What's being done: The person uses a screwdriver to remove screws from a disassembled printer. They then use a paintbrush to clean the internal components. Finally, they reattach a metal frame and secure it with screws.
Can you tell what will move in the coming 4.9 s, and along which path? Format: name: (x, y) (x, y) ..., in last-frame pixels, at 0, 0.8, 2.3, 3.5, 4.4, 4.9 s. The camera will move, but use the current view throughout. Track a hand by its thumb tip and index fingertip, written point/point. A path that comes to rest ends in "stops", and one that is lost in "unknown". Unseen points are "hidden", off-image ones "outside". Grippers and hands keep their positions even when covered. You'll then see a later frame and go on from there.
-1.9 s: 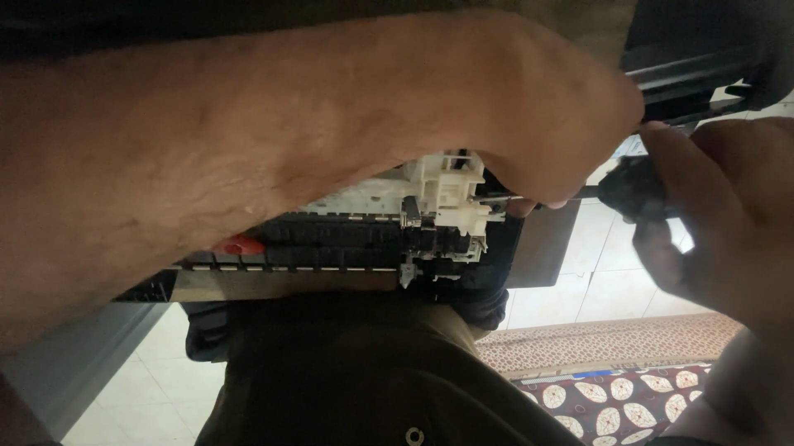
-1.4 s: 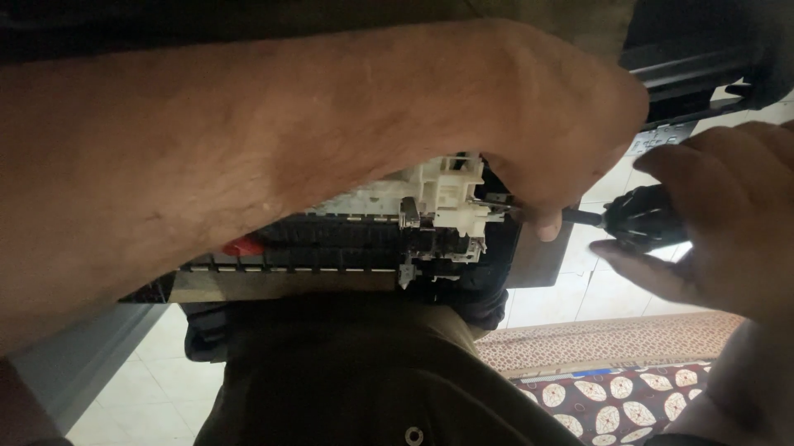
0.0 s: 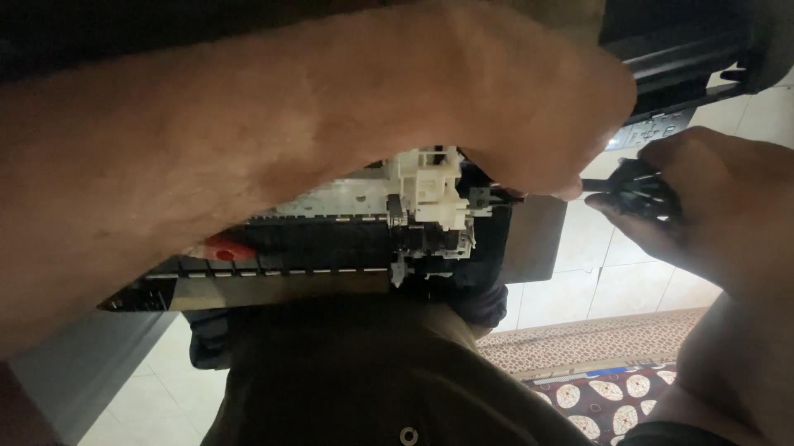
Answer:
black-handled screwdriver: (620, 188) (621, 194) (532, 237) (512, 279) stops
left hand: (571, 197)/(521, 172) (514, 166)/(449, 219) (390, 217)/(396, 162) (411, 201)/(420, 167) (415, 194)/(401, 196) (400, 192)/(393, 204)
right hand: (596, 212)/(650, 162) (575, 219)/(613, 217) (522, 251)/(569, 189) (456, 230)/(466, 193) stops

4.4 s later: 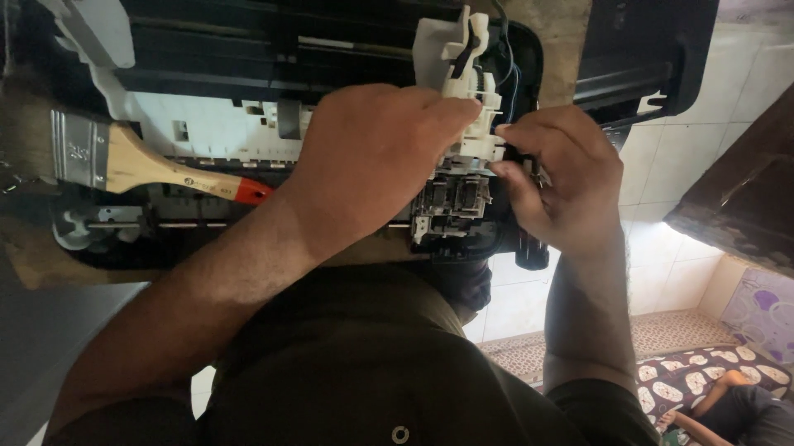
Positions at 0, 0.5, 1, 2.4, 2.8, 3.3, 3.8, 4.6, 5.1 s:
left hand: (462, 134)/(453, 133) (450, 132)/(447, 139) (458, 134)/(450, 139) (446, 127)/(438, 150) (446, 124)/(441, 144) (442, 136)/(457, 108) (430, 151)/(449, 81) outside/(41, 183) outside
right hand: (498, 161)/(501, 136) (496, 161)/(504, 137) (497, 162)/(504, 134) (497, 160)/(507, 133) (493, 162)/(505, 132) (493, 159)/(505, 131) (532, 180)/(573, 127) (429, 252)/(452, 223) (260, 193)/(239, 180)

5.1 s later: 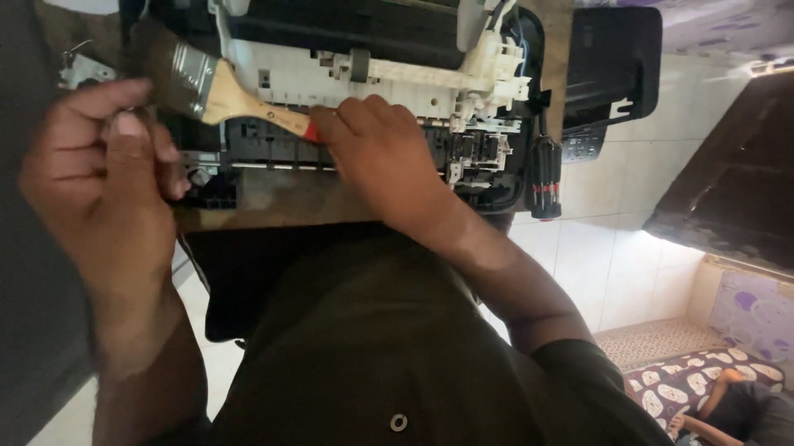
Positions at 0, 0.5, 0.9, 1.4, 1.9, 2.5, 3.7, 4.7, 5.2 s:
wooden paintbrush with red tip: (236, 99) (236, 95) (375, 171) (561, 218) (546, 153) (544, 171) (656, 41) outside outside
left hand: (129, 107)/(146, 92) (133, 105)/(144, 87) (243, 139)/(269, 107) (442, 180)/(463, 161) (369, 151)/(385, 142) (386, 160)/(394, 148) (516, 113)/(498, 72) (513, 81)/(509, 85) (515, 75)/(508, 84)
right hand: (328, 130)/(316, 112) (310, 134)/(317, 118) (465, 205)/(450, 174) (574, 245)/(569, 226) (529, 156)/(537, 140) (526, 177)/(524, 164) (629, 51)/(622, 59) outside (572, 7)/(565, 24)

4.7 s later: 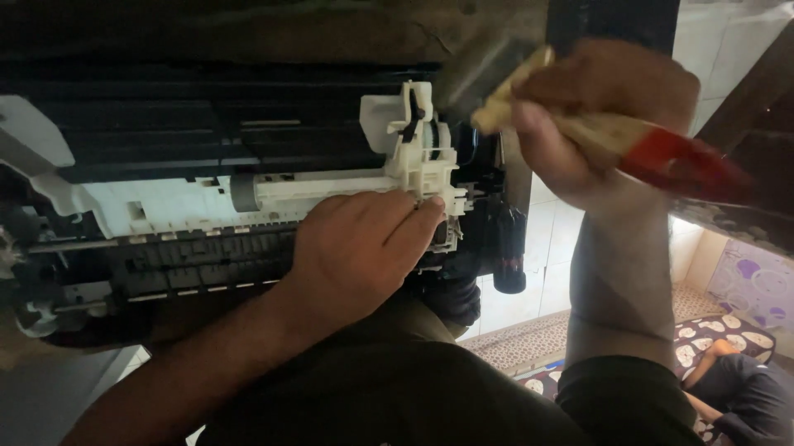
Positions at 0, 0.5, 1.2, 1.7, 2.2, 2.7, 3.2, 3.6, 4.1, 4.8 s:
wooden paintbrush with red tip: (571, 121) (550, 128) (668, 115) (531, 160) (506, 167) (503, 154) (657, 138) (416, 327) (394, 293) (352, 313)
left hand: (436, 205)/(429, 214) (438, 199)/(428, 213) (435, 200)/(421, 216) (442, 202)/(430, 210) (445, 199)/(426, 219) (439, 201)/(429, 213) (410, 234)/(406, 210) (280, 250)/(277, 229) (242, 258)/(235, 237) (263, 208)/(236, 174)
right hand: (511, 102)/(520, 106) (502, 125)/(503, 128) (648, 123)/(652, 172) (501, 155)/(451, 132) (489, 161)/(430, 122) (484, 148)/(445, 124) outside/(731, 102) (378, 362)/(394, 302) (364, 308)/(368, 278) (334, 331)/(328, 309)

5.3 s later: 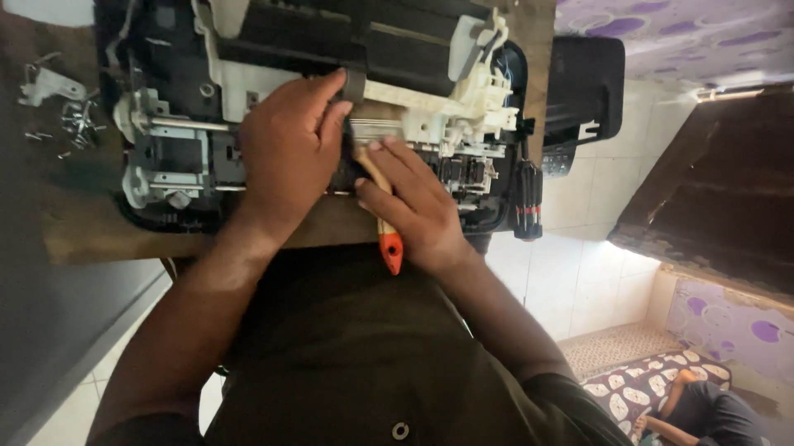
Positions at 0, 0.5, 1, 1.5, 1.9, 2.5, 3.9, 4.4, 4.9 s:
wooden paintbrush with red tip: (378, 177) (385, 185) (417, 194) (394, 182) (404, 198) (419, 178) (432, 192) (380, 196) (367, 214)
left hand: (342, 101)/(343, 74) (346, 97)/(346, 73) (347, 104)/(339, 74) (346, 101)/(343, 72) (349, 104)/(341, 73) (350, 100)/(344, 71) (323, 97)/(323, 63) (240, 139)/(260, 116) (342, 180)/(335, 174)
right hand: (360, 193)/(362, 182) (366, 208)/(370, 196) (400, 210)/(398, 193) (366, 189)/(380, 194) (392, 212)/(390, 200) (392, 185)/(405, 184) (422, 208)/(425, 194) (352, 208)/(363, 196) (374, 280)/(372, 231)

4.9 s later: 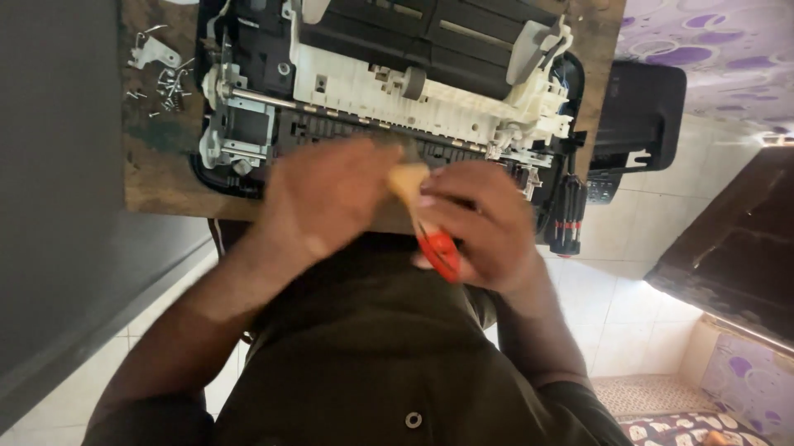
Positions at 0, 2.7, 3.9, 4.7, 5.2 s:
black-handled screwdriver: (569, 186) (569, 186) (605, 179) (543, 209) (543, 206)
right hand: (410, 262)/(416, 215) (569, 221)/(568, 205) (628, 184)/(620, 149) (574, 234)/(561, 178) (572, 234)/(559, 178)

